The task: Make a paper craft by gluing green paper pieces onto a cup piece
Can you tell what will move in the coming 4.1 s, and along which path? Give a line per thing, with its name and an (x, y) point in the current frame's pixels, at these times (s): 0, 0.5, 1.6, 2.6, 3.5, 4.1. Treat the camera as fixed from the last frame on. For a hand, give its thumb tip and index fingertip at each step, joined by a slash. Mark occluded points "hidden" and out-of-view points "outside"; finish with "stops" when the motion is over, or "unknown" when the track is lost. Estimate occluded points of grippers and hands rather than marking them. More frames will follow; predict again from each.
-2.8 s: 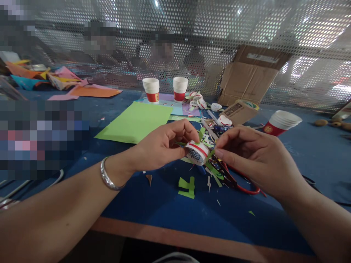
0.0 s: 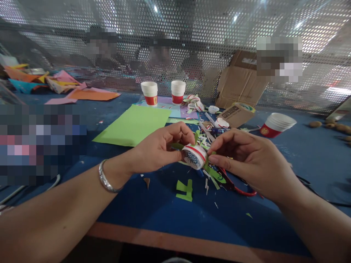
red and white cup piece with green paper parts: (194, 156) (195, 157) (192, 155) (188, 150) (188, 148) (192, 146)
blue hot glue gun: (218, 132) (218, 132) (218, 132) (218, 132) (218, 132) (233, 134)
left hand: (191, 157)/(191, 146) (193, 157)/(191, 147) (204, 167)/(190, 146) (201, 159)/(193, 140) (192, 155)/(202, 155) (194, 154)/(196, 158)
right hand: (207, 160)/(213, 153) (209, 155)/(215, 148) (202, 163)/(211, 153) (206, 159)/(210, 152) (225, 145)/(223, 145) (237, 139)/(240, 144)

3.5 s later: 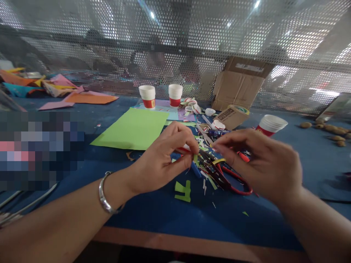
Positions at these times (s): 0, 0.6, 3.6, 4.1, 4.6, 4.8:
blue hot glue gun: (218, 134) (228, 136) hidden hidden (244, 129) (242, 126)
left hand: (190, 156)/(199, 156) (192, 155)/(193, 159) (189, 155)/(190, 158) (191, 155)/(191, 157) (191, 159)/(191, 161) (190, 158)/(192, 161)
right hand: (221, 146)/(218, 146) (233, 140)/(236, 145) unknown

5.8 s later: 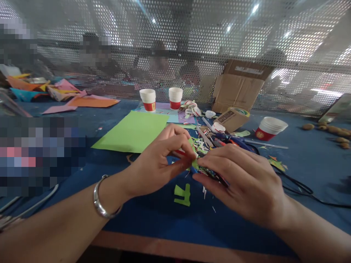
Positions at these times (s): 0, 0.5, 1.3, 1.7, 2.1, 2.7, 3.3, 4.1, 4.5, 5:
red and white cup piece with green paper parts: (183, 153) (186, 156) (184, 159) (185, 159) (185, 159) (185, 160) (186, 161) (184, 156) (186, 156) (189, 152)
small green paper strip: (195, 164) (198, 161) (202, 157) (201, 157) (201, 157) (200, 159) (201, 158) (193, 152) (195, 150) (199, 140)
left hand: (193, 160)/(194, 161) (196, 167)/(201, 148) (200, 171)/(202, 145) (197, 170)/(204, 146) (194, 170)/(205, 146) (192, 170)/(204, 144) (196, 175)/(197, 136) (194, 167)/(192, 122) (196, 164)/(190, 118) (193, 154)/(183, 144)
right hand: (199, 176)/(197, 170) (206, 163)/(205, 164) (206, 159)/(208, 161) (204, 159)/(206, 161) (204, 159)/(204, 161) (201, 162)/(201, 163) (200, 164)/(199, 164) (211, 152)/(207, 147) (198, 166)/(197, 144) (203, 159)/(205, 141)

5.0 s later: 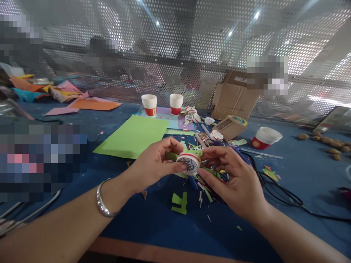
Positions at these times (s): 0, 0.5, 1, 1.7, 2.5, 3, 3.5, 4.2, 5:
red and white cup piece with green paper parts: (188, 163) (188, 167) (186, 166) (191, 185) (184, 161) (183, 159) (171, 144) stops
blue hot glue gun: (238, 151) (238, 151) (238, 151) (238, 151) (236, 153) (246, 136) (259, 124) (261, 115) (249, 125)
small green paper strip: (197, 153) (193, 159) (193, 157) (197, 160) (179, 174) stops
orange pen-shaped craft tool: hidden hidden hidden hidden (228, 159) (218, 138) (196, 145) stops
left hand: (191, 165)/(183, 154) (190, 169)/(185, 147) (189, 169)/(188, 161) (187, 186)/(203, 167) (182, 163)/(189, 150) (181, 161)/(186, 150) (169, 144)/(173, 137) (165, 143)/(166, 140) (171, 147)/(171, 142)
right hand: (201, 170)/(203, 153) (207, 166)/(205, 157) (209, 164)/(207, 160) (206, 164)/(203, 161) (235, 151)/(239, 155) (250, 134)/(251, 137) (271, 128)/(256, 124) (268, 126)/(258, 127) (252, 134)/(247, 137)

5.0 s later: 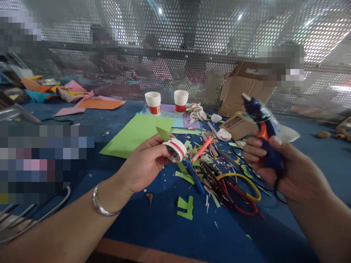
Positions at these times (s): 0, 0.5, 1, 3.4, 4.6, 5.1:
blue hot glue gun: (266, 128) (241, 157) (241, 161) (242, 150) (237, 161) (237, 161)
left hand: (176, 151)/(176, 147) (182, 158)/(180, 150) (182, 159)/(182, 151) (175, 154)/(178, 148) stops
right hand: (269, 139)/(261, 140) (227, 183)/(242, 192) (225, 178)/(221, 179) (239, 152)/(254, 162) (194, 180)/(192, 180) (199, 177)/(200, 181)

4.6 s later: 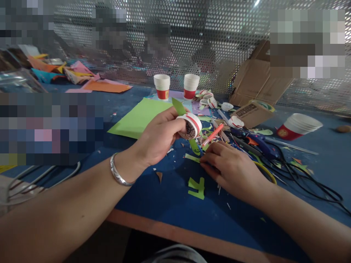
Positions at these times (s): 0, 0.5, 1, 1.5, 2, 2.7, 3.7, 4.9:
red and white cup piece with green paper parts: (190, 126) (190, 127) (194, 139) (199, 155) (201, 157) (202, 160) (203, 152) (209, 142)
small green paper strip: (193, 159) (196, 159) (217, 157) (217, 157) (216, 158) (215, 159) hidden (223, 133)
left hand: (189, 129)/(192, 125) (189, 129)/(193, 125) (195, 138)/(200, 134) (204, 156)/(211, 153) (205, 159)/(214, 156) (206, 160)/(211, 157) (212, 148)/(211, 145) (216, 150)/(201, 136)
right hand: (204, 162)/(201, 163) (211, 157)/(212, 162) (224, 156)/(221, 155) (225, 157)/(220, 157) (223, 158)/(215, 158) (214, 161)/(215, 160) (225, 153)/(213, 144) (219, 150)/(218, 128)

